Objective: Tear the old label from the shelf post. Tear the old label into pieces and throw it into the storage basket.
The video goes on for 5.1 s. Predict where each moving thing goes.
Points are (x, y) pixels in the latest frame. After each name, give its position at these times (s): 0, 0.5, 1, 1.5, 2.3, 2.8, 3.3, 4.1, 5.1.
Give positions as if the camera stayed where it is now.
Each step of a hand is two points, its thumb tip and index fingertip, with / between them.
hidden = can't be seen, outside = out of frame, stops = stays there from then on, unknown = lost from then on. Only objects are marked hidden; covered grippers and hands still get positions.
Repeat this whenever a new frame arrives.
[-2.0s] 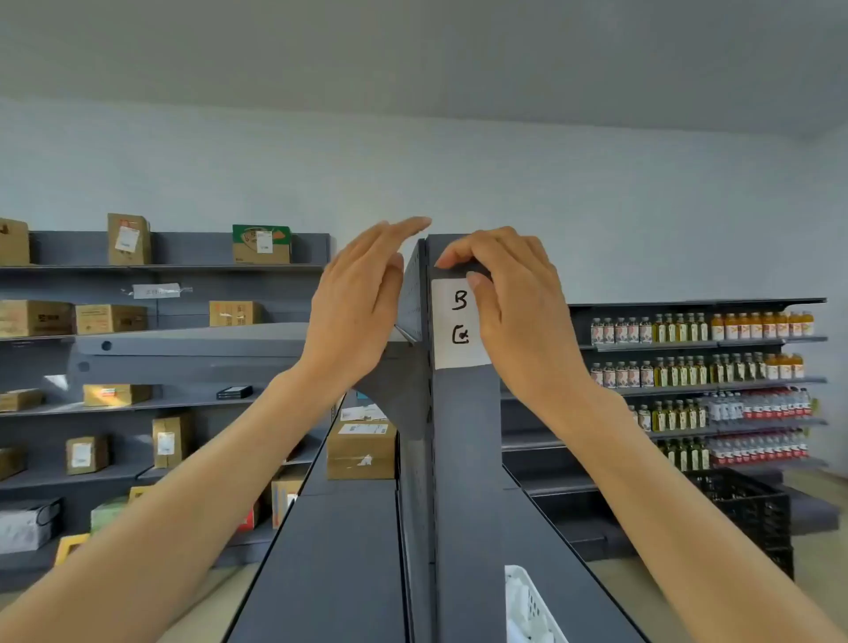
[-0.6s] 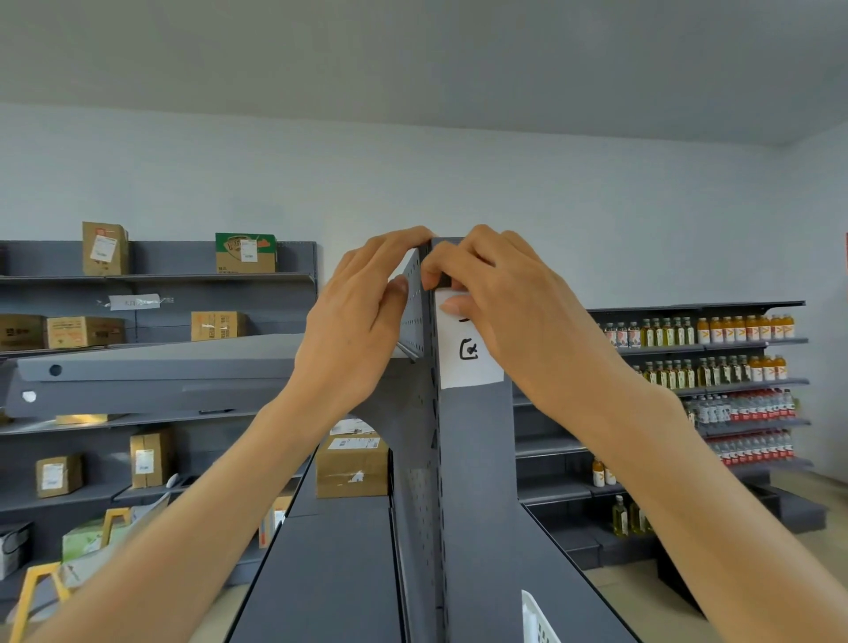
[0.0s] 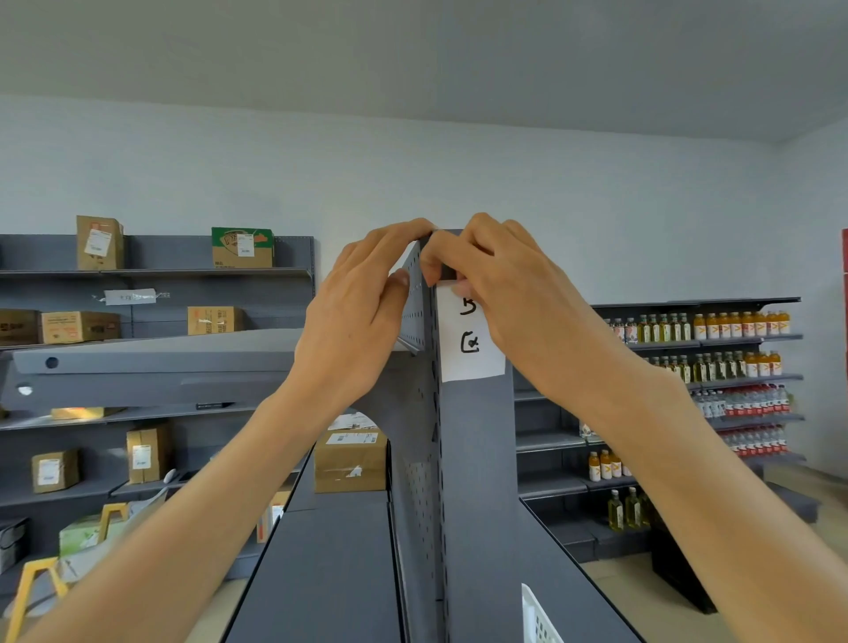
white label marked B区: (470, 331) (470, 333) (470, 331) (471, 336) (499, 330) (460, 431) (506, 548) outside outside
left hand: (394, 271)/(423, 220) (392, 274)/(423, 220) (390, 276)/(425, 223) (389, 274)/(421, 221) (391, 272)/(421, 221) (454, 455)/(480, 421) (495, 567)/(484, 480) outside outside
right hand: (483, 289)/(436, 274) (476, 284)/(447, 283) (458, 285)/(445, 276) (464, 277)/(466, 286) (513, 274)/(498, 242) (478, 382)/(434, 350) (506, 570)/(509, 506) outside outside

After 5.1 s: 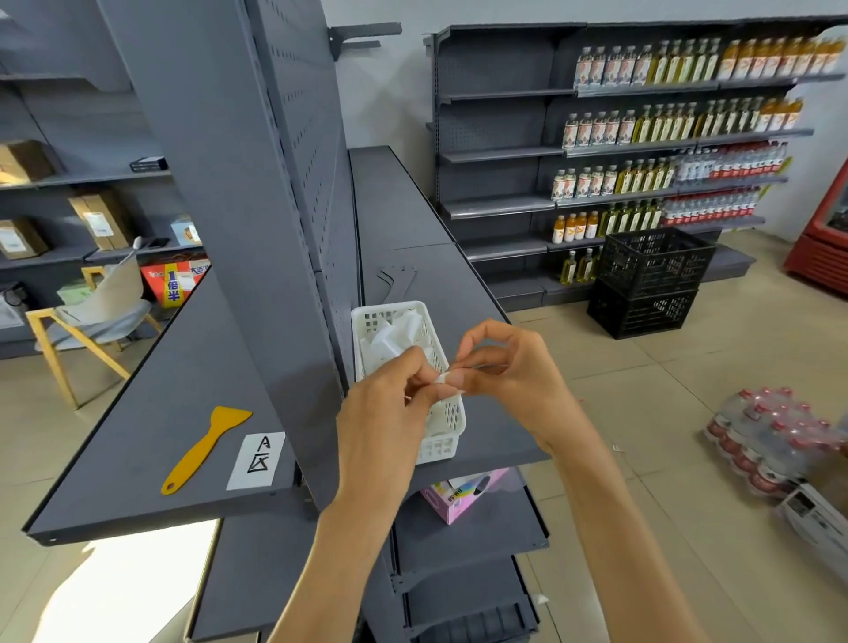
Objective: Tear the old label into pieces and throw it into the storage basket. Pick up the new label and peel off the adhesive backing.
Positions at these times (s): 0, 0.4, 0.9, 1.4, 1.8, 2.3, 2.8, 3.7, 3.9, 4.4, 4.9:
white label marked B区: (444, 378) (430, 395) hidden hidden hidden hidden hidden hidden hidden hidden hidden
white label marked A区: (257, 460) (257, 460) (257, 460) (257, 460) (259, 465) (215, 420) (93, 434) (115, 487) (112, 487) (116, 485) (178, 469)
left hand: (450, 383)/(431, 393) (417, 411)/(425, 370) (315, 407)/(322, 398) (253, 450)/(252, 419) (257, 459)/(250, 435) (215, 405)/(213, 411) (125, 391)/(112, 397) (156, 443)/(135, 400) (152, 447)/(126, 413) (165, 438)/(121, 419) (182, 440)/(188, 447)
right hand: (446, 378)/(460, 361) (443, 402)/(429, 378) (363, 371)/(356, 420) (269, 461)/(249, 414) (257, 451)/(280, 413) (249, 415)/(231, 401) (137, 393)/(143, 410) (196, 438)/(188, 465) (197, 435)/(188, 468) (201, 436)/(193, 463) (200, 427)/(194, 456)

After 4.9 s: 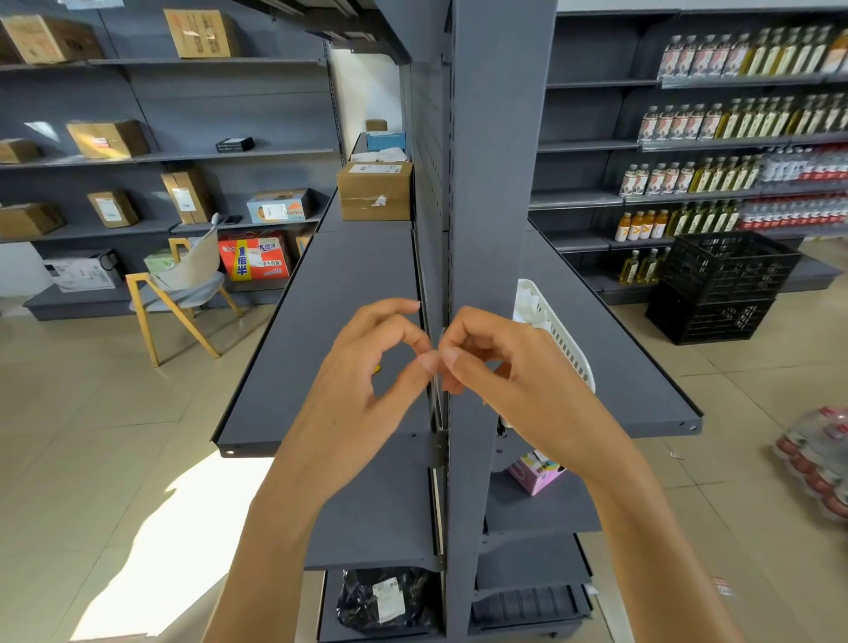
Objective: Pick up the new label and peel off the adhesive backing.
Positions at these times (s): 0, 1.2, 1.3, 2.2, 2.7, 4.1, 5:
white label marked A区: (433, 378) (417, 419) (416, 422) (431, 400) (426, 402) (434, 403) (410, 394)
left hand: (436, 355)/(438, 363) (416, 361)/(420, 378) (414, 360)/(419, 373) (401, 365)/(411, 373) (406, 363)/(410, 375) (416, 373)/(411, 382) (406, 364)/(399, 334)
right hand: (445, 348)/(443, 370) (436, 365)/(432, 384) (439, 363)/(434, 383) (431, 355)/(427, 375) (436, 358)/(431, 378) (436, 363)/(434, 381) (424, 375)/(425, 390)

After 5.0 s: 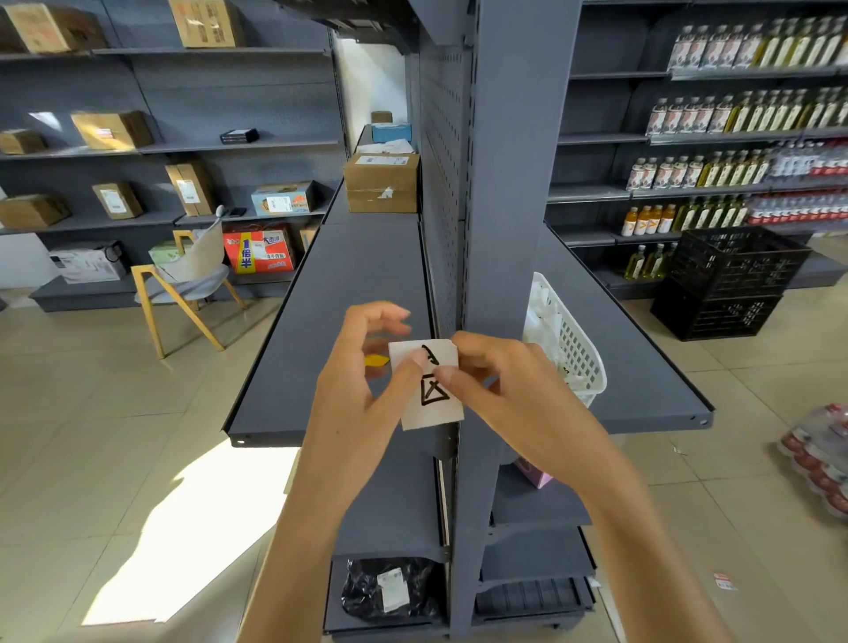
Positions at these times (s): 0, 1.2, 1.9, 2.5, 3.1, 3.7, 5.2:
white label marked A区: (427, 383) (415, 414) (419, 407) (439, 401) (427, 376) (418, 333) (455, 292)
white label backing paper: hidden hidden hidden hidden (438, 383) (447, 351) hidden
left hand: (422, 353)/(415, 324) (425, 382)/(427, 399) (420, 381)/(424, 392) (427, 370)/(430, 374) (411, 360)/(418, 371) (383, 316)/(399, 328) (403, 261)/(412, 277)
right hand: (439, 365)/(440, 380) (436, 378)/(443, 390) (443, 373)/(448, 390) (445, 366)/(444, 383) (448, 360)/(447, 378) (482, 357)/(478, 376) (572, 331)/(555, 337)

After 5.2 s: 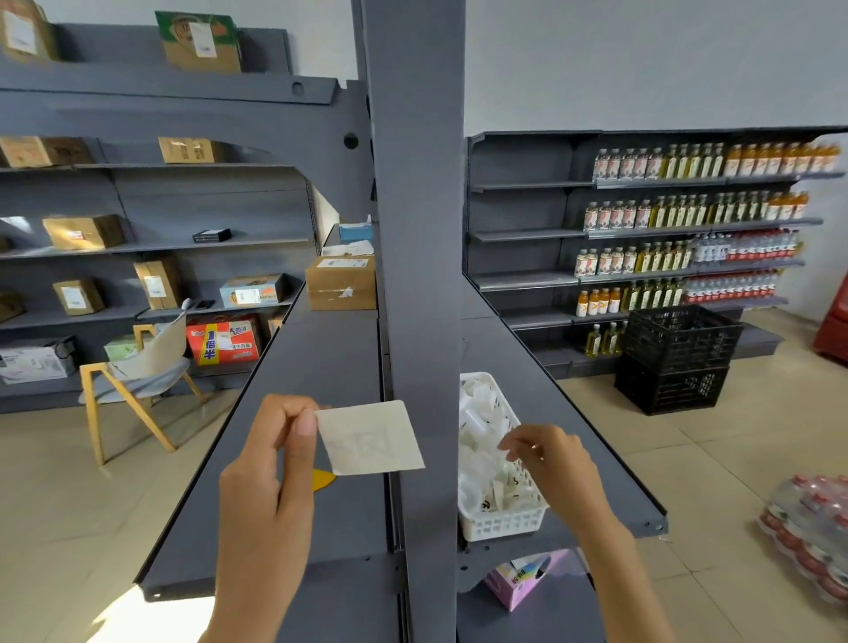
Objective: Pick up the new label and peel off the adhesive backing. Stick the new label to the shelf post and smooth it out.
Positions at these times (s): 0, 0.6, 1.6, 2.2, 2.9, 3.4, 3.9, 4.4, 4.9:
white label marked A区: (370, 439) (401, 446) (317, 405) (348, 349) (400, 115) (406, 45) (408, 25) stops
left hand: (312, 416)/(329, 422) (342, 378)/(373, 391) (320, 288)/(336, 289) (329, 247)/(351, 257) (380, 54)/(360, 41) outside outside outside outside
right hand: (515, 441)/(498, 449) (515, 352)/(506, 345) (324, 359)/(341, 357) (354, 317)/(374, 314) (422, 29)/(433, 15) outside outside outside outside

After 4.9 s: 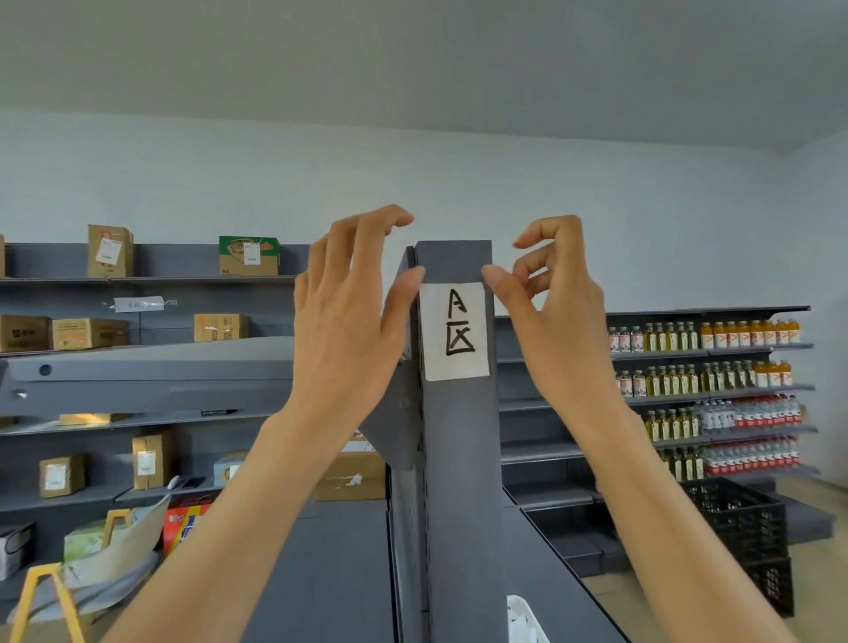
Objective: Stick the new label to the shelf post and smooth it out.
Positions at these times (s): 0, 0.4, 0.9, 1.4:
left hand: (417, 271)/(402, 223) (475, 351)/(444, 256) (463, 383)/(448, 304) (441, 393)/(395, 305)
right hand: (488, 258)/(525, 240) (448, 332)/(502, 273) (442, 403)/(465, 302) (467, 388)/(502, 299)

